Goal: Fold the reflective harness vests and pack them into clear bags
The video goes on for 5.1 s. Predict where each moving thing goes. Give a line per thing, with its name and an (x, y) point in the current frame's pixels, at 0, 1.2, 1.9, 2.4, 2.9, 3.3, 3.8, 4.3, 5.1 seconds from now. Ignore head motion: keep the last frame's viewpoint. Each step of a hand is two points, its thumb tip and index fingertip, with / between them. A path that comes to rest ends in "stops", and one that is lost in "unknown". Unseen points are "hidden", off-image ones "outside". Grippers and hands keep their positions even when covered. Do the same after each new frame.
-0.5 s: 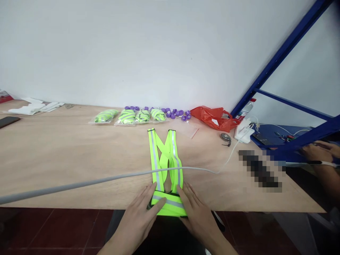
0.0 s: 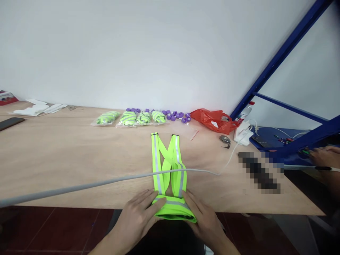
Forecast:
neon reflective harness vest: (169, 181) (171, 171) (171, 178) (172, 171) (173, 168) (173, 168) (171, 174) (170, 185) (174, 176)
left hand: (160, 213)/(165, 199) (166, 197)/(175, 190) (160, 212)/(168, 196) (166, 181)/(165, 186) (164, 169)/(166, 167) (164, 176)/(168, 165) (169, 209)/(174, 176) (162, 211)/(169, 191) (171, 173)/(168, 174)
right hand: (184, 214)/(183, 191) (181, 195)/(176, 183) (186, 209)/(176, 196) (184, 186)/(181, 190) (183, 175)/(182, 169) (183, 180)/(182, 169) (175, 213)/(173, 175) (177, 217)/(173, 189) (181, 181)/(180, 174)

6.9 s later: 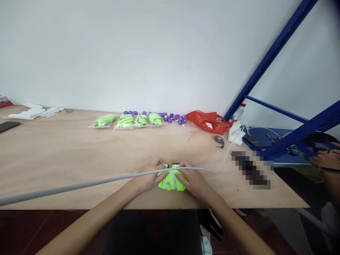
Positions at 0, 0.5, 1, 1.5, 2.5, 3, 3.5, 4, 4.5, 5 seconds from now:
neon reflective harness vest: (172, 178) (170, 177) (172, 179) (173, 177) (177, 179) (189, 170) (207, 180) (200, 167) (197, 170) (199, 175)
clear zip bag: (182, 133) (182, 133) (182, 133) (182, 133) (182, 133) (182, 133) (184, 131) (183, 144) (187, 144) (191, 156)
left hand: (167, 172)/(166, 173) (170, 163)/(169, 165) (170, 190)/(171, 168) (169, 187)/(172, 169) (172, 176)/(172, 158) (178, 142)/(179, 144) (191, 139)/(189, 135) (188, 152)/(186, 149) (186, 145)/(187, 148) (188, 154)/(188, 158)
right hand: (176, 173)/(172, 172) (176, 165)/(170, 165) (175, 166)/(172, 168) (169, 177)/(168, 162) (173, 175)/(170, 168) (188, 163)/(183, 159) (208, 171)/(201, 169) (199, 163)/(193, 157) (193, 166)/(188, 163) (198, 173)/(190, 160)

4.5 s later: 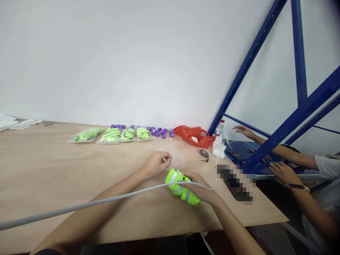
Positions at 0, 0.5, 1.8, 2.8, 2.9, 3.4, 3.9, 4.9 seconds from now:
neon reflective harness vest: (181, 186) (182, 191) (179, 195) (179, 203) (181, 202) (177, 198) (179, 197) (174, 195)
clear zip bag: (172, 158) (176, 171) (165, 177) (167, 180) (165, 182) (161, 182) (161, 170) (160, 167)
left hand: (170, 159)/(171, 163) (172, 169)/(172, 173) (170, 171)/(164, 175) (169, 174)/(164, 176) (167, 178)/(162, 179) (163, 174)/(162, 178) (168, 184)/(165, 188) (162, 178)/(165, 182)
right hand: (176, 183)/(172, 179) (180, 190)/(174, 176) (177, 182)/(172, 175) (177, 193)/(169, 185) (180, 190)/(172, 183) (175, 184)/(170, 181) (175, 185)/(169, 178) (170, 182)/(168, 184)

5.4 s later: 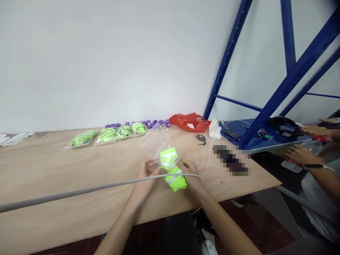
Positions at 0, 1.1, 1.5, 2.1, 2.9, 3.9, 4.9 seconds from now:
neon reflective harness vest: (173, 169) (169, 162) (171, 161) (168, 156) (169, 161) (169, 159) (160, 132)
clear zip bag: (158, 145) (161, 141) (171, 145) (165, 143) (169, 160) (169, 159) (160, 133)
left hand: (160, 165)/(156, 162) (169, 156)/(163, 154) (174, 164)/(170, 157) (171, 153)/(168, 154) (170, 164)/(163, 161) (163, 180)/(165, 180) (149, 156)/(149, 148)
right hand: (175, 160)/(172, 165) (174, 167)/(171, 160) (174, 167)/(176, 163) (167, 174)/(179, 158) (173, 163)/(179, 166) (181, 177)/(176, 179) (176, 151)/(175, 145)

